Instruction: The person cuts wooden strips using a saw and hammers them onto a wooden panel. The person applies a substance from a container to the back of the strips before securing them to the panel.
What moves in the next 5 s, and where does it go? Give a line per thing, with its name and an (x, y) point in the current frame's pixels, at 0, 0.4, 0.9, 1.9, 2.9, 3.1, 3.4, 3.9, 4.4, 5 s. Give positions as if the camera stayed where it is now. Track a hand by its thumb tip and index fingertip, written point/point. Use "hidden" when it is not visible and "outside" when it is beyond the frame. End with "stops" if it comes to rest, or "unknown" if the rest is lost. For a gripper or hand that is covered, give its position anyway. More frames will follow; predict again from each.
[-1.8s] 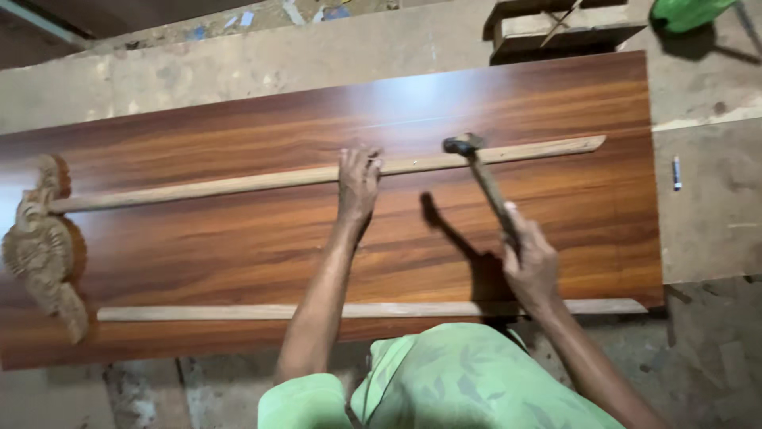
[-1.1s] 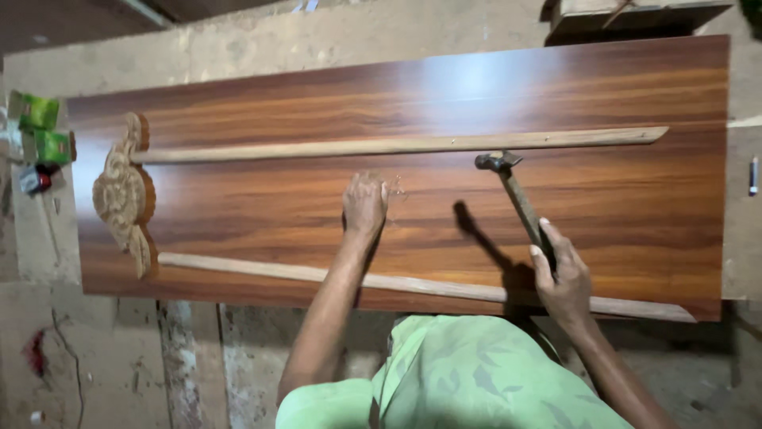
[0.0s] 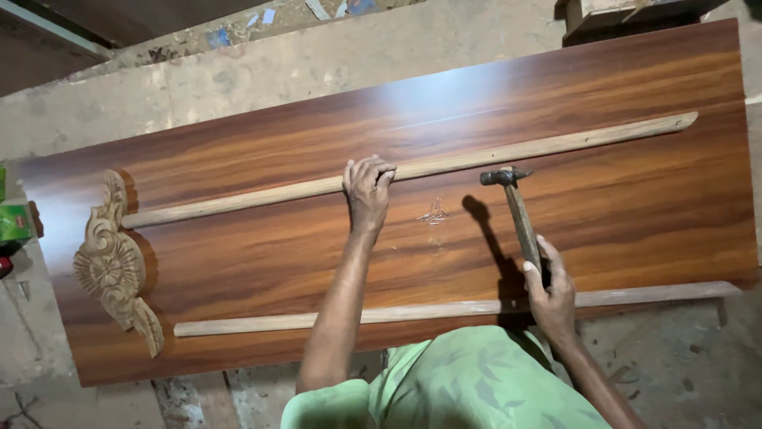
hammer with wooden handle: (520, 218) (490, 208) (452, 200) (506, 218) (535, 213) (552, 218) (549, 228) (541, 223) (535, 221) (530, 215)
long light wooden strip: (407, 170) (406, 172) (403, 172) (399, 172) (413, 172) (473, 166) (503, 165) stops
left hand: (391, 172)/(393, 169) (393, 172)/(395, 171) (393, 172)/(395, 164) (387, 179)/(382, 165) (381, 183)/(377, 169) (452, 179)/(450, 161) (438, 208)/(434, 200) (417, 205)/(422, 198) (398, 179)/(401, 167) (400, 176)/(401, 173)
right hand: (528, 264)/(539, 239) (507, 250)/(516, 222) (480, 235)/(469, 201) (511, 234)/(502, 222) (545, 257)/(556, 228) (558, 263)/(573, 236) (556, 273)/(569, 247) (550, 264)/(562, 239) (544, 261)/(557, 233) (540, 258)/(553, 229)

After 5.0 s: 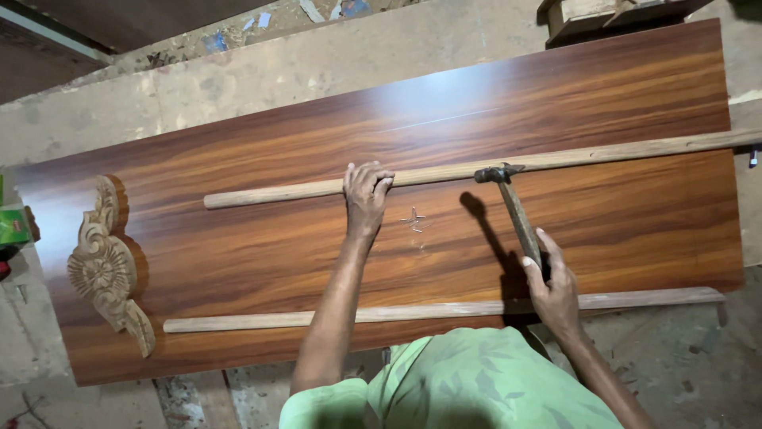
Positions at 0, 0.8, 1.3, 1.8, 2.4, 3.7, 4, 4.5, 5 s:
hammer with wooden handle: (517, 217) (450, 204) (450, 198) (468, 199) (522, 220) (474, 213) (475, 214) (460, 222) (444, 214)
long light wooden strip: (488, 168) (489, 166) (485, 164) (484, 166) (542, 165) (538, 165) stops
left hand: (388, 178)/(390, 176) (391, 177)/(392, 171) (385, 175)/(384, 162) (377, 175)/(374, 154) (396, 203)/(393, 190) (375, 187)/(378, 185) (381, 189)/(384, 186) stops
right hand: (526, 260)/(539, 230) (481, 241)/(466, 204) (480, 237)/(468, 202) (498, 242)/(490, 205) (536, 263)/(545, 234) (496, 254)/(493, 222) (497, 257)/(494, 225) (485, 259)/(477, 226) (476, 248)/(457, 215)

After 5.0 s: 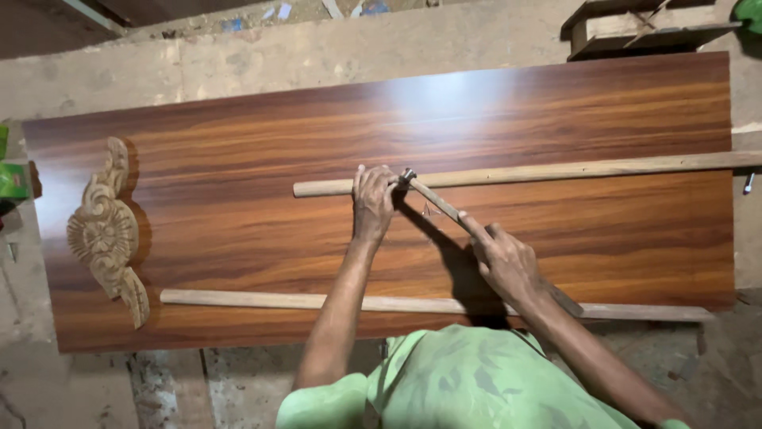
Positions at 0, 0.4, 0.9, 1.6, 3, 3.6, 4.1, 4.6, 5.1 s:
hammer with wooden handle: (452, 212) (449, 214) (447, 209) (508, 220) (514, 215) (505, 217) (432, 214) (437, 217) (452, 211)
long light wooden strip: (548, 172) (548, 172) (548, 171) (583, 168) (564, 173) stops
left hand: (391, 180)/(396, 177) (384, 184)/(388, 171) (386, 184)/(384, 174) (392, 194)/(387, 175) (371, 189)/(370, 185) (375, 189)/(375, 184) (377, 191)/(375, 183) (368, 194)/(368, 181) (366, 192)/(362, 178)
right hand: (481, 249)/(466, 215) (475, 244)/(464, 212) (475, 244)/(465, 213) (525, 260)/(528, 229) (528, 261)/(532, 229) (518, 261)/(526, 229) (465, 249)/(448, 216) (467, 249)/(459, 223) (477, 247)/(468, 228)

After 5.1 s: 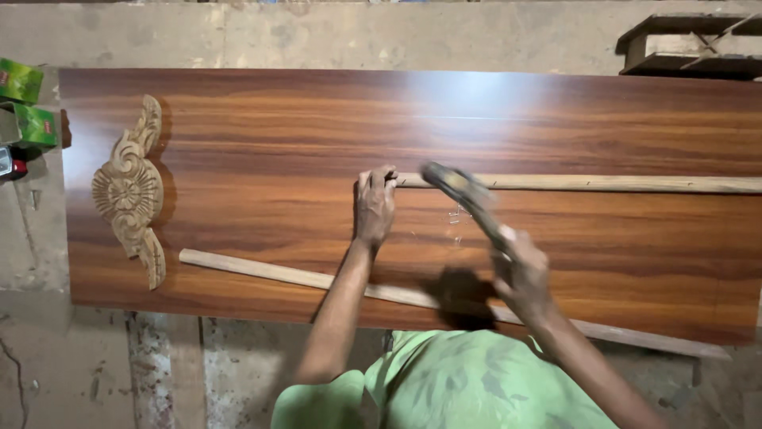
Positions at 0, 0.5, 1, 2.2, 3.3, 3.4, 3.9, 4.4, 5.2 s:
hammer with wooden handle: (479, 212) (453, 209) (494, 234) (557, 268) (580, 286) (588, 287) (586, 281) (601, 308) (674, 338)
long light wooden strip: (595, 184) (597, 183) (632, 178) (504, 118) stops
long pale wooden strip: (441, 302) (441, 302) (441, 302) (441, 302) (452, 260) (455, 260) stops
left hand: (391, 183)/(389, 168) (393, 181)/(389, 170) (406, 182)/(409, 164) (461, 220)/(459, 178) (423, 261)/(425, 242) (427, 261)/(431, 242) (457, 186)/(454, 179) (436, 176)/(431, 173) (603, 263)/(605, 255)
right hand: (499, 251)/(494, 231) (482, 247)/(472, 218) (512, 279)/(515, 245) (554, 312)/(571, 290) (583, 327)/(597, 303) (586, 328)/(604, 304) (581, 328)/(603, 307) (595, 348)/(615, 331) (662, 375)/(680, 355)

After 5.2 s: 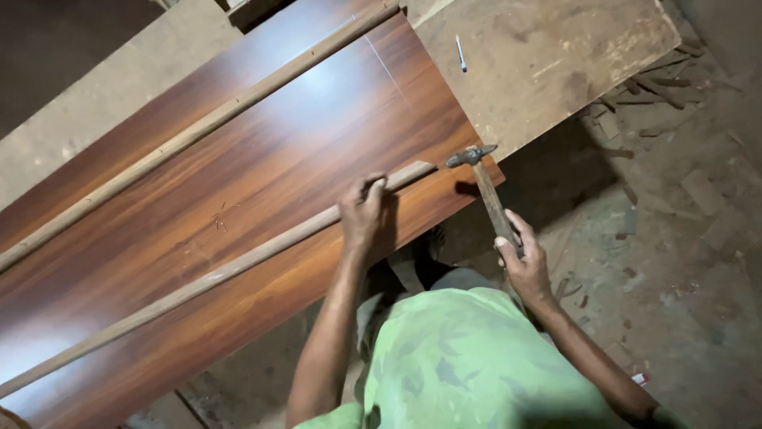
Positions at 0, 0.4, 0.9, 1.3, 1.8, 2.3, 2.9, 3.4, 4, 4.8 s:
hammer with wooden handle: (492, 203) (497, 206) (489, 203) (465, 200) (463, 197) (472, 193) (467, 196) (503, 214) (501, 190) (452, 213)
long pale wooden strip: (202, 285) (211, 282) (217, 277) (221, 276) (221, 270) (222, 268) (222, 269) (221, 269) (217, 274) (237, 284)
left hand: (380, 186)/(380, 178) (405, 173)/(404, 172) (406, 170)/(403, 169) (410, 171)/(403, 167) (412, 174)/(406, 168) (410, 175)/(402, 164) (408, 181)/(400, 168) (408, 180)/(400, 168) (347, 218)/(335, 201) (259, 204)/(258, 199)
right hand: (499, 241)/(507, 213) (506, 246)/(513, 218) (503, 241)/(509, 212) (487, 231)/(485, 204) (486, 229)/(479, 200) (496, 229)/(492, 200) (493, 233)/(493, 207) (511, 235)/(512, 213) (517, 229)/(521, 204) (463, 254)/(469, 226)

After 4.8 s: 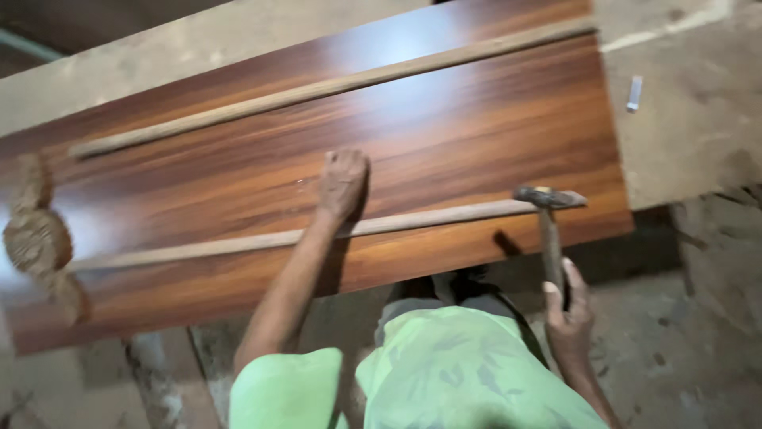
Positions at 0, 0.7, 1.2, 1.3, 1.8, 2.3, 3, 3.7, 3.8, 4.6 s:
hammer with wooden handle: (550, 242) (564, 275) (555, 276) (551, 272) (515, 244) (527, 248) (516, 237) (555, 235) (554, 233) (548, 278)
long pale wooden strip: (312, 235) (323, 228) (319, 227) (319, 228) (316, 227) (314, 228) (311, 228) (345, 219) (355, 218) (345, 222)
left hand: (358, 167)/(359, 162) (452, 209)/(453, 204) (457, 207)/(455, 203) (457, 206)/(455, 203) (459, 206)/(453, 197) (453, 206)/(447, 192) (453, 210)/(448, 198) (482, 211)/(479, 198) (485, 208)/(480, 192) (385, 188)/(387, 184)
right hand: (548, 284)/(564, 260) (569, 317)/(582, 293) (565, 316)/(577, 291) (563, 314)/(574, 288) (531, 282)/(531, 250) (545, 287)/(551, 261) (536, 274)/(536, 245) (565, 278)/(577, 253) (564, 278)/(576, 252) (557, 318)/(568, 294)

